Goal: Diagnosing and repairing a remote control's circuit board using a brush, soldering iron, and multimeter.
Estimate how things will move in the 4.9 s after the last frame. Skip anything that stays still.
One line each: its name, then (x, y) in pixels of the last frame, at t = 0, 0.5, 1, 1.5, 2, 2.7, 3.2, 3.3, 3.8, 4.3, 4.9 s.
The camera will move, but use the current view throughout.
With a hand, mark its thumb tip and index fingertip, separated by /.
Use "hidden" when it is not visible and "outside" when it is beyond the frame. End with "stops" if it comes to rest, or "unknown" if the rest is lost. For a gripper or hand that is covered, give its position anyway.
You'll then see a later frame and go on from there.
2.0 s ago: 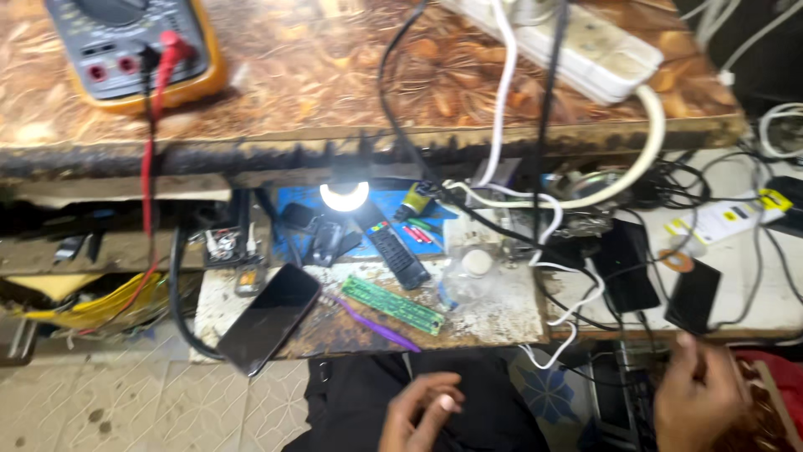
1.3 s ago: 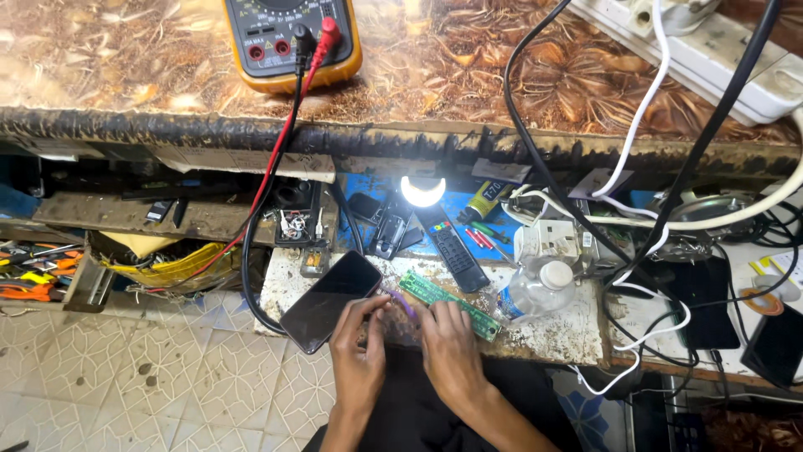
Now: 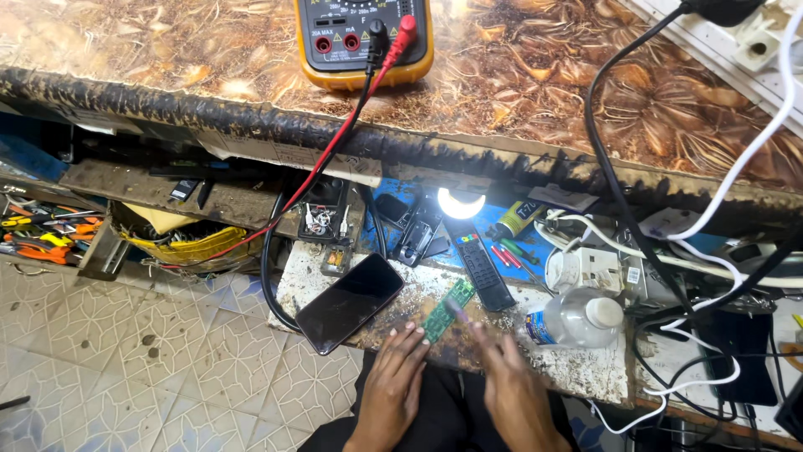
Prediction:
purple toothbrush: (467, 324) (482, 309) (475, 318) (445, 346) (481, 320) (455, 339) (424, 366) (445, 347) (485, 319) (448, 341) (423, 366)
left hand: (424, 364)/(432, 343) (411, 362)/(425, 340) (408, 360)/(424, 340) (409, 360)/(423, 341) (406, 368)/(389, 341) stops
right hand: (496, 364)/(478, 321) (503, 365)/(486, 314) (500, 368)/(484, 317) (491, 393)/(467, 343) (506, 379)/(489, 329) (481, 384)/(462, 343) (473, 393)/(449, 355) (480, 386)/(459, 349) (510, 376)/(490, 326) (488, 394)/(464, 341) (459, 405)/(439, 365)

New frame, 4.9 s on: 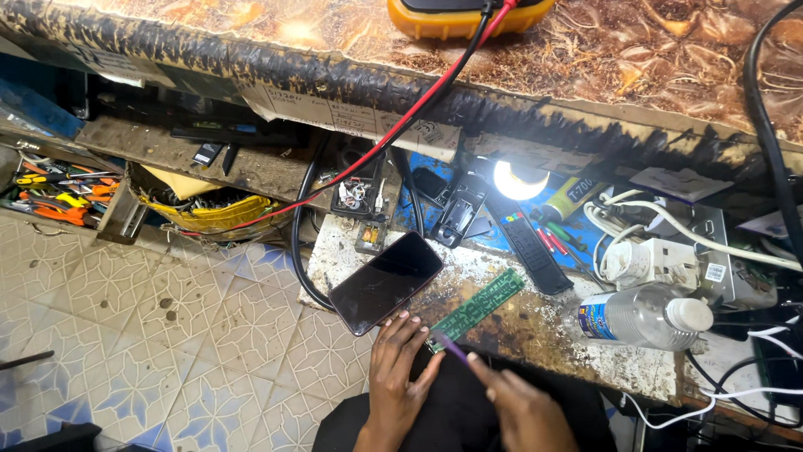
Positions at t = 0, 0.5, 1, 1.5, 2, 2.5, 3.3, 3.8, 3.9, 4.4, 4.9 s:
purple toothbrush: (458, 354) (495, 322) (527, 296) (527, 300) (470, 341) (470, 368) (475, 334) (453, 355) (475, 357) (457, 357) (465, 344)
right hand: (494, 395)/(474, 353) (525, 374)/(504, 327) (541, 348)/(537, 304) (544, 354)/(537, 309) (495, 390)/(484, 343) (487, 396)/(469, 363) (504, 380)/(484, 338) (487, 400)/(465, 354) (497, 381)/(476, 345) (488, 389)/(469, 355) (509, 396)/(483, 338)

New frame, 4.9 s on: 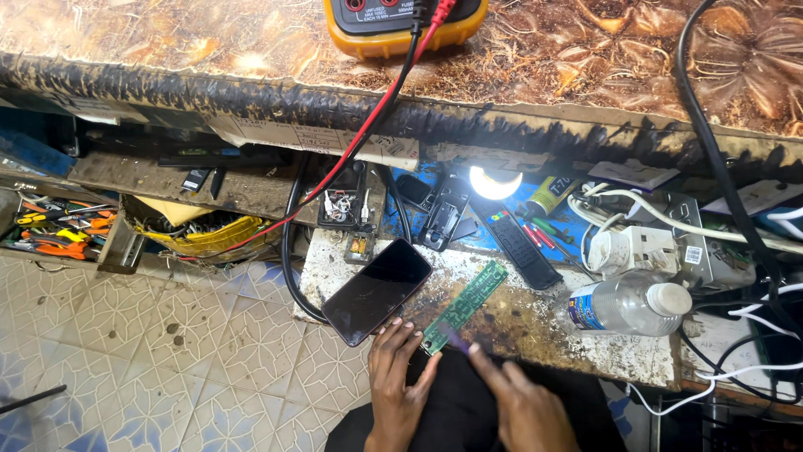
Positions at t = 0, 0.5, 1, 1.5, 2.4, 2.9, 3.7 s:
green circuit board: (464, 308) (463, 307) (463, 306) (463, 305) (457, 302) (463, 297) (500, 328)
purple toothbrush: (462, 345) (516, 286) (468, 321) (465, 361) (577, 394) (643, 347) (696, 353)
left hand: (437, 353)/(423, 335) (437, 352)/(423, 335) (437, 352)/(422, 335) (441, 356)/(422, 335) (439, 356)/(426, 336) (428, 341)/(436, 347) (481, 398)/(486, 399)
right hand: (511, 394)/(480, 338) (542, 337)/(528, 288) (507, 368)/(484, 321) (485, 383)/(466, 356) (600, 418)/(586, 391) (645, 374)/(635, 331) (555, 405)/(526, 377)

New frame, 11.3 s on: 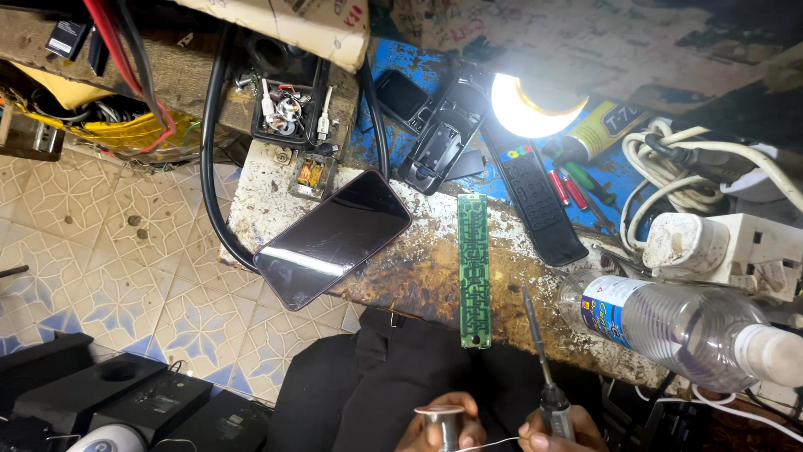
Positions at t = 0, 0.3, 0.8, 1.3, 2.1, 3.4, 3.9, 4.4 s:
orange solder wire spool: (440, 424) (440, 419) (400, 379) (419, 381) stops
soldering iron: (553, 399) (562, 389) (605, 390) (616, 417) (595, 409) (593, 419) (596, 417) (615, 430)
left hand: (438, 429)/(478, 404) (474, 447)/(470, 417) (446, 377)/(422, 355) (452, 363)/(443, 355) (452, 370)/(448, 361) (447, 379)/(441, 370) stops
right hand: (539, 442)/(527, 437) (549, 433)/(536, 422) (614, 424)/(588, 442) outside/(650, 429) (618, 438)/(624, 425) (606, 446)/(613, 429) (611, 445)/(617, 431) outside/(642, 446)

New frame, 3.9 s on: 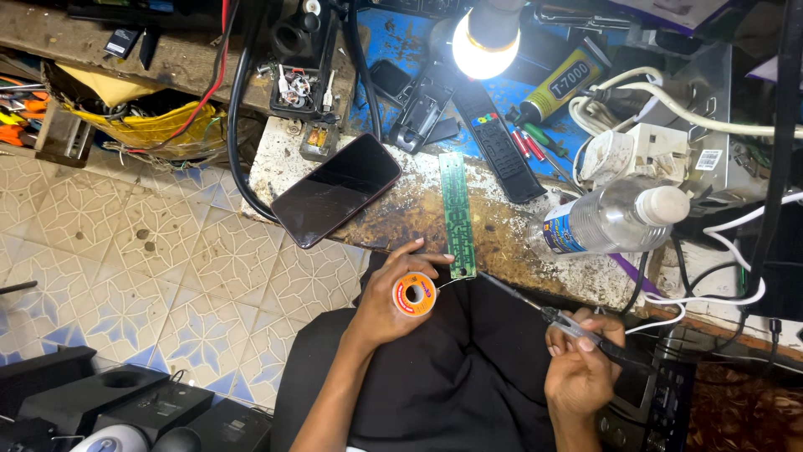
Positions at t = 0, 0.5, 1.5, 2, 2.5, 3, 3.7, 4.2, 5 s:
soldering iron: (567, 324) (583, 333) (593, 334) (579, 331) (594, 315) (580, 315) (567, 309) stops
right hand: (580, 344)/(585, 333) (600, 355)/(607, 343) (612, 357)/(618, 345) (595, 355)/(601, 343) (606, 331)/(609, 319) (600, 327)/(593, 313) (594, 320)/(588, 312) (587, 327)/(585, 316) (588, 330)/(586, 317)

